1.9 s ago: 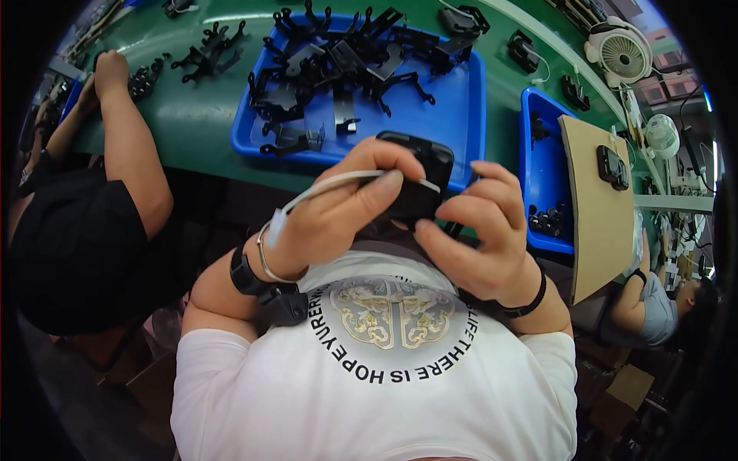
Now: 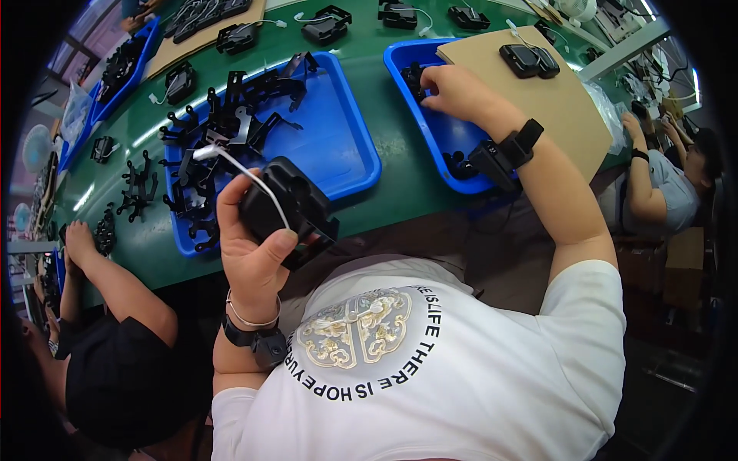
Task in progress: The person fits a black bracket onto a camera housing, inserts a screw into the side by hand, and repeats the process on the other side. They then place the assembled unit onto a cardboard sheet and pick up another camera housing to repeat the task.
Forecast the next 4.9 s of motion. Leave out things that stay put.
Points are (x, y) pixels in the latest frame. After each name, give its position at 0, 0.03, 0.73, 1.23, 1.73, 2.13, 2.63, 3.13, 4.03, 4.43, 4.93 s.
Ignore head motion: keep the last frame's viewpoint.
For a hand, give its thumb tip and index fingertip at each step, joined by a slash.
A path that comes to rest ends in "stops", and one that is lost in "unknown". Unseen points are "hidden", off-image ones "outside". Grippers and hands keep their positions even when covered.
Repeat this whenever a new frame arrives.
black camera housing with white cable: (283, 207) (283, 209) (267, 238) (273, 247) (286, 243) (289, 238) (284, 234) (279, 228) (276, 219) (285, 217) (291, 221)
black U-shaped bracket: (314, 240) (315, 241) (297, 279) (304, 281) (311, 280) (317, 272) (317, 261) (314, 257) (313, 247) (319, 247) (325, 250)
black knob screw: hidden hidden (370, 190) (309, 233) (319, 231) (329, 222) (322, 217) (326, 205) (317, 195) (319, 193) (326, 199)
left hand: (283, 234)/(242, 172) (285, 236)/(245, 173) (281, 276)/(242, 200) (287, 275)/(249, 208) (305, 263)/(270, 202) (318, 260)/(279, 202) (312, 249)/(272, 202) (309, 245)/(268, 199) (309, 235)/(268, 189) (311, 234)/(274, 189) (316, 237)/(277, 194)
right hand: (426, 95)/(425, 83) (426, 97)/(425, 86) (378, 198)/(359, 166) (320, 242)/(304, 221) (332, 233)/(315, 224) (329, 221)/(331, 208) (321, 218)/(322, 201) (316, 208)/(321, 196) (314, 192)/(325, 188) (308, 192)/(320, 191) (315, 179)/(305, 170)

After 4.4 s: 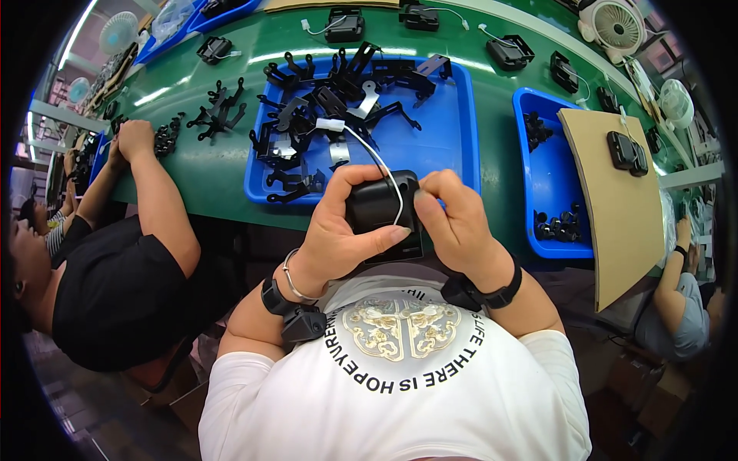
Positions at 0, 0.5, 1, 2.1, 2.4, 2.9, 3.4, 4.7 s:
black camera housing with white cable: (382, 207) (386, 215) (393, 218) (374, 186) (375, 179) (379, 177) (393, 192) (408, 213)
black U-shaped bracket: (402, 250) (407, 255) (414, 249) (394, 230) (395, 226) (406, 198) (415, 221) (419, 242)
black knob screw: (424, 201) (425, 208) hidden (412, 183) (416, 182) (414, 183) (428, 197) (444, 206)
left hand: (400, 235)/(382, 177) (402, 239)/(385, 183) (404, 232)/(394, 186) (403, 211)/(367, 153) (408, 208)/(361, 144) (417, 213)/(374, 146) (417, 230)/(379, 158) (423, 249)/(396, 174)
right hand: (416, 196)/(424, 198) (426, 186)/(415, 172) (426, 186)/(415, 172) (412, 218)/(415, 197) (409, 221)/(411, 202) (406, 236)/(425, 188) (423, 200)/(422, 170) (440, 209)/(433, 175)

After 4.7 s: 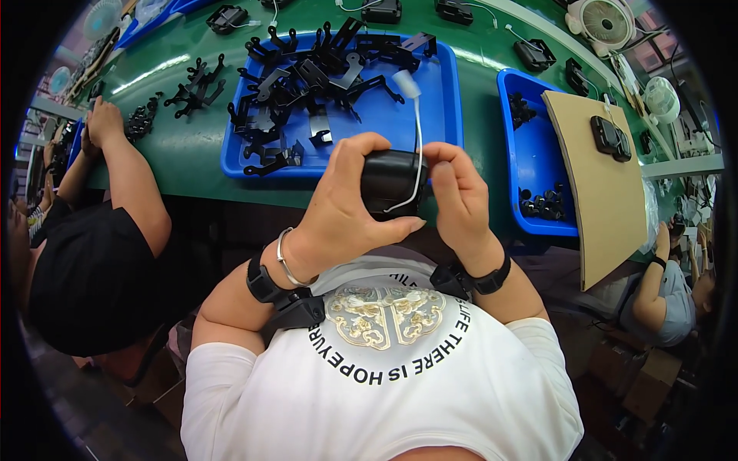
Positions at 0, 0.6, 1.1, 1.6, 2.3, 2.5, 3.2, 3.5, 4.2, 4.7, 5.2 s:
black camera housing with white cable: (392, 182) (399, 183) (395, 181) (392, 179) (388, 173) (388, 163) (395, 220) (390, 214) (375, 178) (390, 197) (386, 183)
black U-shaped bracket: (404, 212) (407, 215) (405, 212) (403, 210) (401, 225) (398, 205) (427, 233) (421, 214) (429, 168) (410, 152) (392, 133)
black knob screw: hidden hidden hidden hidden hidden hidden hidden hidden (541, 178) (454, 226) (430, 192)
right hand: (425, 177)/(418, 145) (429, 168)/(420, 140) (425, 175)/(413, 149) (420, 182)/(413, 148) (433, 177)/(423, 134) (415, 209)/(426, 144) (471, 180)/(464, 144) (513, 130)/(510, 116) (536, 177)/(539, 156) (465, 240)/(454, 198) (427, 207)/(439, 183)

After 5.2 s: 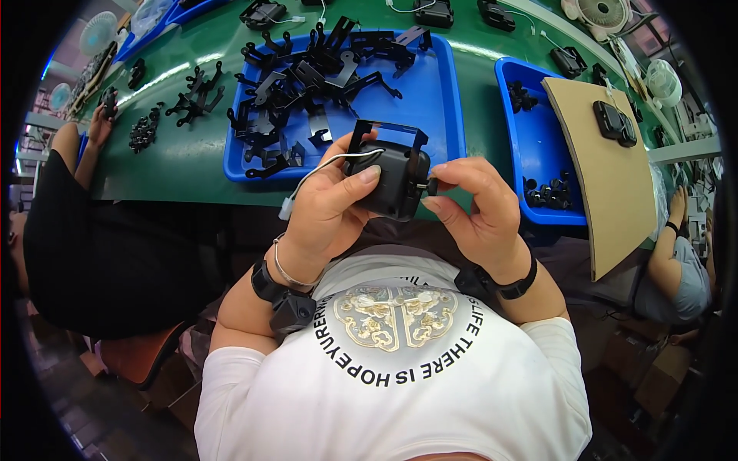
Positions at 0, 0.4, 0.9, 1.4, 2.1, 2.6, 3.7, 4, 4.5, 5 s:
black camera housing with white cable: (386, 180) (390, 182) (389, 176) (398, 177) (385, 174) (385, 178) (392, 184) (391, 184) (393, 189) (408, 184)
black U-shaped bracket: (390, 129) (397, 132) (392, 135) (405, 146) (383, 145) (383, 154) (380, 170) (387, 174) (391, 179) (370, 163)
black knob screw: (430, 187) (431, 190) (435, 180) (445, 186) (428, 181) (426, 183) (434, 179) (434, 173) (435, 162) (435, 151)
left hand: (374, 170)/(372, 132) (389, 176)/(374, 139) (397, 182)/(373, 137) (402, 195)/(379, 138) (397, 193)/(368, 142) (392, 199)/(367, 142) (400, 214)/(386, 162) (399, 205)/(382, 157) (403, 210)/(389, 161) (396, 217)/(353, 130)
right hand: (428, 202)/(438, 177) (429, 199)/(441, 177) (425, 198)/(438, 179) (432, 181)/(437, 188) (433, 176)/(432, 170) (434, 179)/(434, 179) (437, 156)/(412, 155) (432, 163)/(410, 156) (433, 169)/(407, 159) (417, 201)/(425, 139)

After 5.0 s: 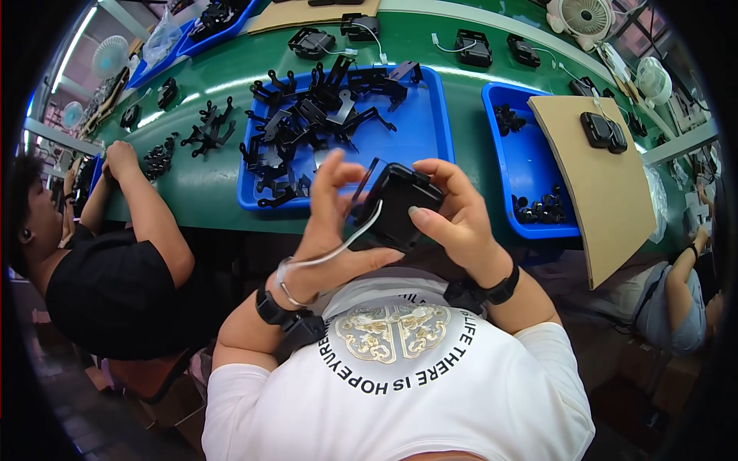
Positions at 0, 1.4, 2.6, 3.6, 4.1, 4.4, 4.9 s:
black camera housing with white cable: (401, 207) (380, 225) (371, 218) (380, 224) (406, 249) (413, 186) (418, 196)
black U-shaped bracket: (367, 190) (357, 234) (347, 230) (355, 245) (384, 218) (414, 146) (423, 162)
black knob screw: (424, 176) (393, 193) (383, 186) (387, 193) (429, 179) (452, 171) hidden
left hand: (389, 236)/(349, 161) (363, 231)/(377, 215) (361, 228)/(372, 210) (370, 242)/(376, 207) (375, 275)/(402, 192) (370, 178)/(386, 149) (385, 191)/(390, 156)
right hand: (410, 223)/(415, 166) (412, 265)/(415, 183) (408, 257)/(395, 181) (426, 242)/(407, 185) (434, 217)/(414, 187) (462, 186)/(449, 145) (457, 192)/(449, 157)

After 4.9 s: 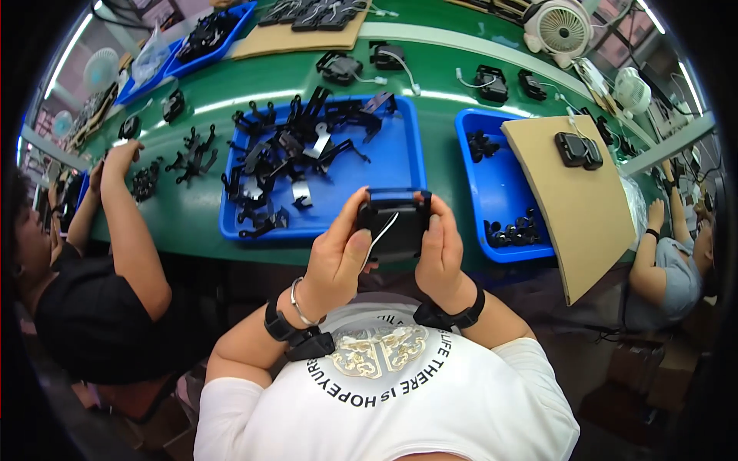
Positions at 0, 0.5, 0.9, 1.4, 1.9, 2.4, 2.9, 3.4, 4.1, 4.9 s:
black camera housing with white cable: (392, 228) (387, 226) (386, 210) (468, 47) (447, 76) (469, 77) stops
black U-shaped bracket: (395, 196) (390, 193) (387, 172) (471, 26) (446, 58) (470, 62) stops
black camera housing with white cable: (589, 153) (589, 153) (589, 153) (589, 153) (589, 153) (588, 155) (587, 157) (598, 147) (354, 264) (277, 274)
black U-shaped bracket: (301, 192) (301, 192) (301, 192) (301, 192) (301, 192) (301, 192) (301, 192) (301, 192) (301, 192) (332, 221)
left hand: (359, 225)/(364, 190) (354, 225)/(357, 189) (354, 209)/(355, 172) (362, 253)/(366, 216) (356, 294)/(365, 275) (350, 291)/(359, 272) (349, 288)/(358, 269) (354, 282)/(363, 263) (351, 291)/(354, 226) (249, 269)/(278, 246)
right hand: (428, 224)/(422, 189) (424, 223)/(408, 191) (428, 195)/(405, 176) (490, 41)/(474, 47) (464, 63)/(459, 71) (520, 71)/(529, 82) (586, 144)/(593, 152) (593, 138)/(601, 143) (349, 286)/(353, 236) (350, 206)/(356, 205)

